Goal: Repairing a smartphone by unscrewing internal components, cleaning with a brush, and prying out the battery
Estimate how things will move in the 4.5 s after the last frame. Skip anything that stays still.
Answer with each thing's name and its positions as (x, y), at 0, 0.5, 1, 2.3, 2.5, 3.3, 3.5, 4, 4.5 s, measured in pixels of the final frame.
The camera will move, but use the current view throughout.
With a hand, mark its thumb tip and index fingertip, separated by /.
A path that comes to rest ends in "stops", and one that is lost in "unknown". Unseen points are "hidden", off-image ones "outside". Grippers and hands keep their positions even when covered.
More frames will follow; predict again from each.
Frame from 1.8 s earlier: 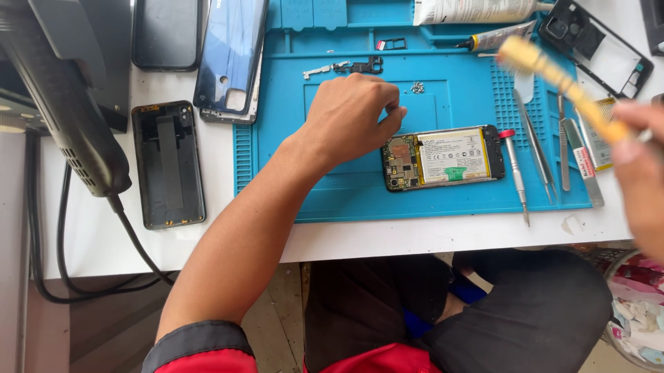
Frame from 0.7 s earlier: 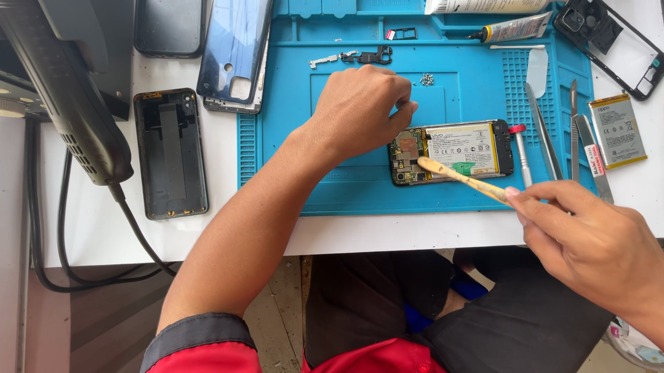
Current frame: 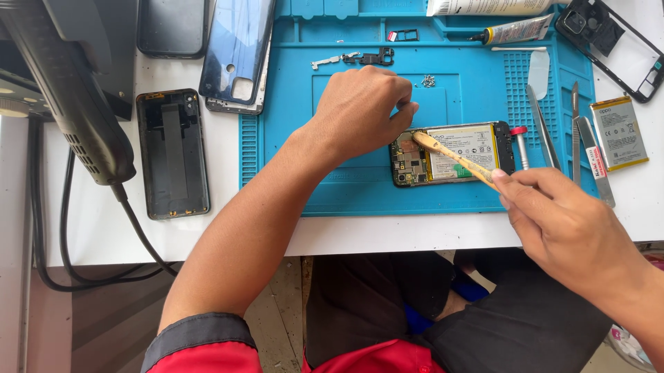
yellow-orange toothbrush: (477, 171) (478, 179) (471, 190) (462, 203) (465, 221) (455, 207) (456, 226) (445, 180) (445, 217)
right hand: (508, 204)/(496, 177) (508, 214)/(495, 185) (503, 229)/(492, 196) (492, 244)/(482, 211) (497, 263)/(486, 233) (484, 244)/(472, 219) (491, 263)/(476, 240) (467, 216)/(458, 188) (467, 260)/(459, 233)

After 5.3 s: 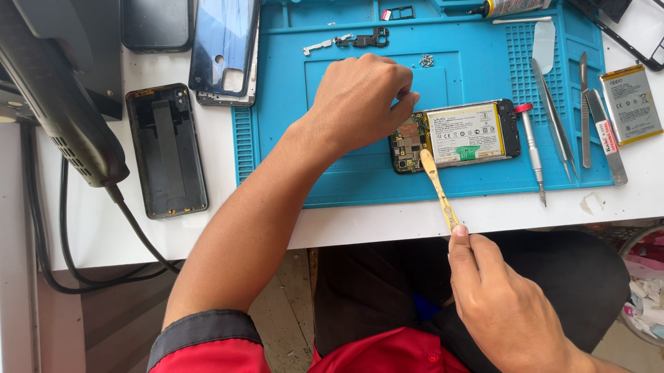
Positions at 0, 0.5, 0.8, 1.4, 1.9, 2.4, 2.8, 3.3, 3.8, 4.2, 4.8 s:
yellow-orange toothbrush: (448, 210) (443, 169) (447, 187) (453, 179) (452, 209) (450, 171) (455, 204) (458, 181) (488, 198) (575, 230) hidden
left hand: (413, 94)/(390, 103) (413, 93)/(390, 101) (413, 94)/(391, 101) (414, 94)/(391, 102) (413, 94)/(391, 101) (414, 95)/(391, 101) (413, 96)/(391, 101) (412, 96)/(389, 103) (418, 99)/(392, 108) (401, 77)/(380, 88) (390, 57)/(374, 69)
right hand: (462, 253)/(459, 226) (452, 202)/(452, 181) (452, 230)/(454, 201) (452, 222)/(456, 195) (448, 257)/(453, 228) (446, 213)/(450, 183) (449, 252)/(455, 223) (451, 223)/(455, 194) (469, 246)/(467, 222) (552, 261)/(575, 240) (618, 272)/(610, 294)

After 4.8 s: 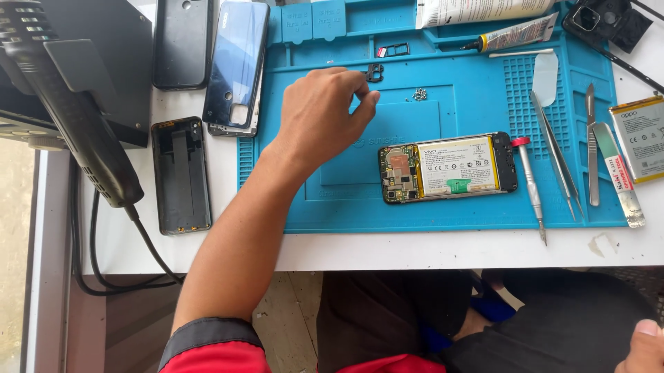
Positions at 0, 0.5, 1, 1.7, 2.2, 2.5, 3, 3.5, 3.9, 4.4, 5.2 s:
yellow-orange toothbrush: hidden hidden hidden (604, 195) (574, 184) (570, 185) (554, 172) stops
opened smartphone with exposed circuit board: (447, 168) (447, 168) (447, 168) (447, 168) (447, 168) (447, 168) (448, 165) (440, 171) (428, 183) stops
white Vivo battery with green pull tab: (456, 166) (456, 166) (456, 166) (456, 166) (456, 166) (456, 166) (457, 165) (447, 172) (439, 185) stops
left hand: (374, 93)/(361, 103) (364, 80)/(348, 90) (392, 117)/(379, 117) (401, 125)/(381, 127) (410, 136)/(389, 135) (420, 152)/(398, 142) (428, 175)/(416, 133) (411, 212)/(419, 142) (396, 226)/(405, 155) (396, 230)/(403, 157) (395, 232)/(401, 158)

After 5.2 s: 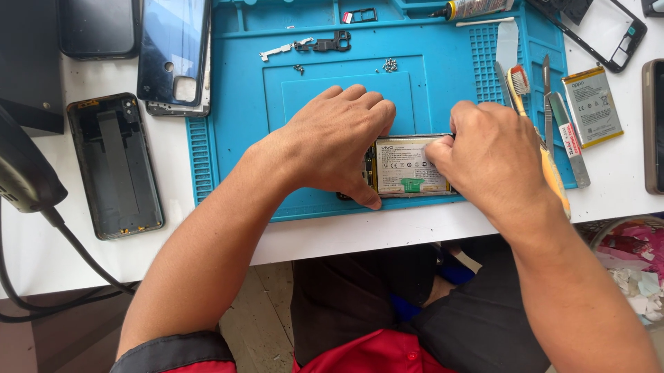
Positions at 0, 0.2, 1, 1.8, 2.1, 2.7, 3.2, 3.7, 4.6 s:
right hand: (446, 141)/(466, 142) (448, 141)/(462, 144) (445, 148)/(457, 141) (454, 145)/(462, 148) (464, 152)/(460, 153) (451, 150)/(458, 146) (450, 144)/(459, 145) (442, 141)/(459, 140) (450, 144)/(452, 145)

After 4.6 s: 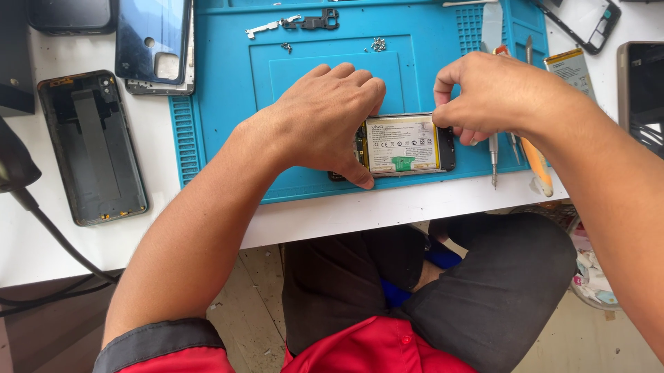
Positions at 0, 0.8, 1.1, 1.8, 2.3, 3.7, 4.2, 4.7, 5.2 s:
opened smartphone with exposed circuit board: (392, 146) (392, 146) (392, 146) (392, 146) hidden (393, 144) (403, 131) (398, 141) (400, 143)
white Vivo battery with green pull tab: (402, 145) (402, 146) (401, 146) (401, 146) (401, 147) (404, 143) (413, 132) (407, 141) (410, 143)
left hand: (370, 194)/(370, 116) (370, 194)/(368, 118) (370, 195)/(367, 117) (369, 194)/(367, 118) (369, 193)/(368, 117) (372, 188)/(372, 110) (373, 174)/(384, 99) (376, 187)/(373, 110) (372, 188)/(381, 109)
right hand: (441, 120)/(443, 122) (427, 119)/(441, 119) (426, 120)/(440, 118) (426, 121)/(440, 120) (433, 120)/(439, 121) (466, 125)/(454, 120) (463, 138)/(465, 104) (427, 177)/(422, 94) (425, 182)/(427, 116)

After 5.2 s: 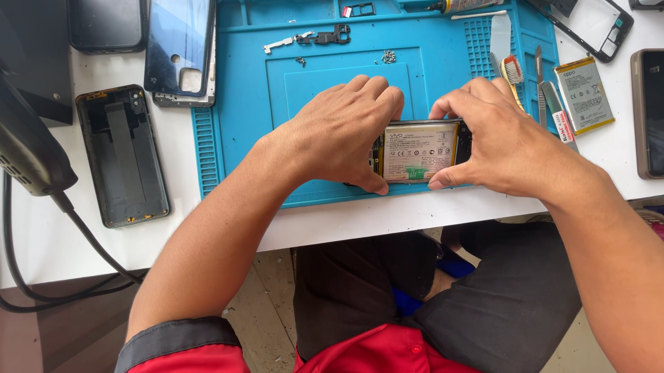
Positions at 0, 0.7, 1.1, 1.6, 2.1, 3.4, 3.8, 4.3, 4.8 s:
opened smartphone with exposed circuit board: (408, 152) (456, 78) (380, 73) (369, 58) (402, 81) (423, 70) (426, 67) stops
white Vivo battery with green pull tab: (418, 152) (470, 102) (392, 94) (376, 77) (400, 89) (426, 74) (430, 71) (433, 72) (433, 80)
left hand: (381, 196)/(388, 120) (418, 89)/(438, 33) (393, 69)/(441, 19) (327, 11)/(417, 33) (358, 35)/(437, 60) (426, 75)/(450, 71) stops
right hand: (433, 190)/(435, 126) (484, 120)/(480, 89) (416, 117)/(404, 87) (382, 112)/(406, 93) (367, 126)/(395, 144) (409, 108)/(407, 136) (414, 105)/(413, 136) (417, 108)/(415, 137) (424, 109)/(414, 141)

